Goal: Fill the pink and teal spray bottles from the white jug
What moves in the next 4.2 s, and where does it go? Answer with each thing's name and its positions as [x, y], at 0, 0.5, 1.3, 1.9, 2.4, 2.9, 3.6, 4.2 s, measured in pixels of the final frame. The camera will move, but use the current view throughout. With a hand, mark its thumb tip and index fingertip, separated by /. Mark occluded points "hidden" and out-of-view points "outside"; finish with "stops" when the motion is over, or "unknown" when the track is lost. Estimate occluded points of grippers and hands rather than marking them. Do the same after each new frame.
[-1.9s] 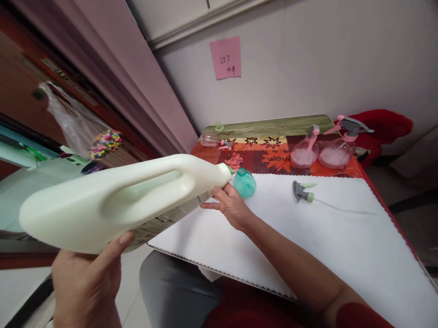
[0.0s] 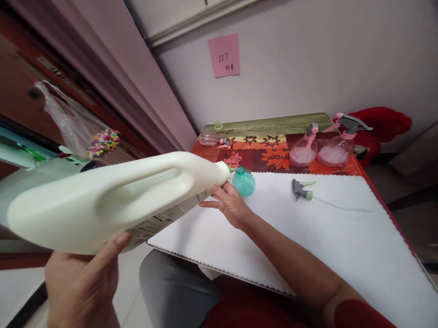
white detergent jug: [126, 200] [125, 199] [124, 199] [125, 199] [125, 199] [125, 198] [140, 195] [181, 203]
right hand: [211, 185]/[208, 179] [211, 184]/[208, 179] [211, 184]/[209, 179] [212, 184]/[209, 179] [212, 184]/[210, 178] [213, 184]/[209, 178] [213, 182]/[212, 175] [207, 190]/[216, 165]

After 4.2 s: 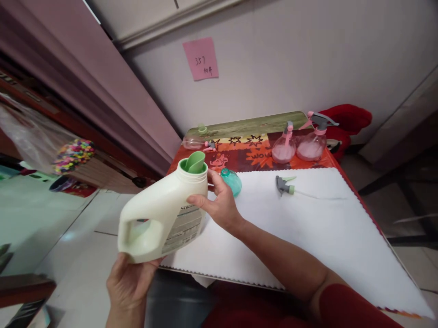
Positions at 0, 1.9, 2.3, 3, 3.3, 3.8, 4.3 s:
white detergent jug: [166, 213] [156, 189] stops
teal spray bottle: [231, 183] [231, 183] [226, 187] [213, 209] [195, 236] [170, 274] [167, 289]
grey and green spray head: [284, 187] [284, 187] [284, 186] [301, 99] [240, 129] [200, 189] [158, 198]
left hand: [126, 246]/[136, 226] [200, 217]/[171, 211] [242, 190]/[216, 180] [238, 207]/[211, 192] [228, 223]/[198, 209] [217, 249]/[186, 217] [173, 242]/[210, 226]
right hand: [187, 197]/[196, 171] [192, 240]/[191, 230] [291, 194]/[294, 186] [299, 109]/[280, 115] [240, 140]/[240, 139] [196, 189]/[212, 182] [175, 206]/[186, 188]

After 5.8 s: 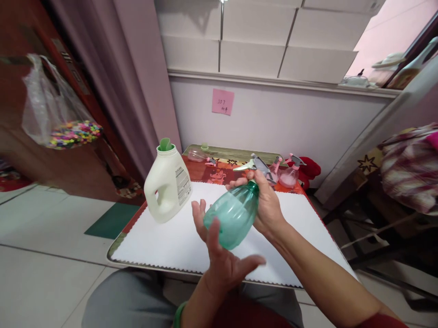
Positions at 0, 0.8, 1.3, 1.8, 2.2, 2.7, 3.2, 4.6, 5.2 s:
teal spray bottle: [232, 215] [228, 214] [238, 213] [240, 208] [282, 201] [297, 192] stops
grey and green spray head: [258, 167] [260, 168] [270, 171] [266, 172] [297, 179] [308, 174] stops
clear pink spray bottle: [196, 156] [196, 156] [196, 156] [196, 156] [196, 156] [196, 156] [196, 156] [226, 202] [216, 206]
grey and pink spray head: [211, 160] [211, 160] [211, 160] [211, 160] [211, 160] [211, 160] [211, 160] [256, 190] [251, 181]
left hand: [252, 249]/[208, 216] [243, 229]/[203, 220] [247, 226]/[221, 205] [244, 220]/[223, 204] [230, 212]/[220, 202] [216, 208]/[208, 199] [213, 210]/[207, 200] [228, 213]/[211, 191] [220, 219]/[218, 207]
right hand: [256, 167]/[250, 178] [254, 170]/[238, 185] [260, 174]/[244, 188] [244, 215]/[239, 200] [277, 199]/[286, 195] [292, 193]/[311, 188] [225, 180]/[227, 177] [236, 190]/[243, 194] [233, 177]/[231, 182]

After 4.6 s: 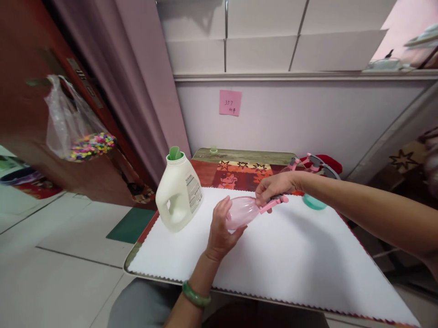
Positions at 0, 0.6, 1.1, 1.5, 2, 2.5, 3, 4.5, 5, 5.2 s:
clear pink spray bottle: [242, 211] [233, 221] [244, 239] [239, 226] [253, 267] [223, 231] [246, 200] stops
grey and pink spray head: [275, 200] [270, 192] [288, 195] [279, 196] [302, 182] [299, 207] [308, 218] stops
left hand: [244, 225]/[226, 202] [238, 235]/[236, 224] [238, 241]/[236, 223] [254, 248]/[229, 218] [238, 262]/[257, 251] [233, 240]/[219, 222] [256, 209]/[240, 192] [112, 305]/[106, 302] [135, 294]/[134, 290] [157, 285]/[155, 282]
right hand: [253, 201]/[261, 204] [251, 189]/[248, 193] [269, 181]/[264, 204] [262, 181]/[254, 197] [284, 165]/[280, 185] [301, 210]/[308, 208] [314, 221]/[315, 215] [180, 196]/[195, 168] [163, 173]/[172, 164] [176, 168]/[185, 163]

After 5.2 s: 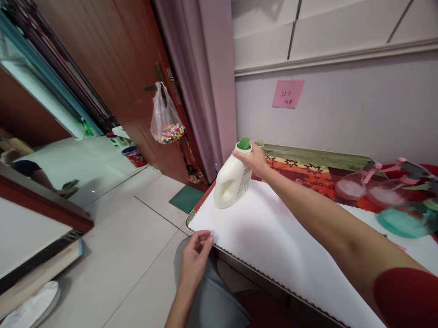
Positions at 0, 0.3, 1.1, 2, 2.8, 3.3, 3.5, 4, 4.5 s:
white detergent jug: [233, 178] [230, 181] [220, 192] [230, 177] [229, 170] [229, 168] [229, 168] stops
left hand: [213, 237]/[209, 235] [222, 225]/[212, 218] [232, 207]/[220, 197] [245, 185]/[229, 175] [250, 178]/[233, 169] [249, 177]/[234, 167] [249, 177]/[234, 169] [248, 176]/[234, 167] [252, 173]/[236, 164]

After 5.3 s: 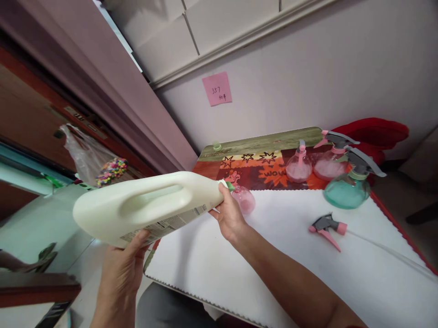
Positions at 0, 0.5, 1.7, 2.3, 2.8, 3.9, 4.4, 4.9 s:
white detergent jug: [151, 208] [150, 207] [145, 209] [143, 210] [141, 210] [137, 211] stops
left hand: [152, 227]/[139, 215] [151, 227]/[139, 218] [149, 230]/[136, 218] [149, 230]/[135, 217] [148, 231]/[133, 217] [145, 231]/[132, 218] stops

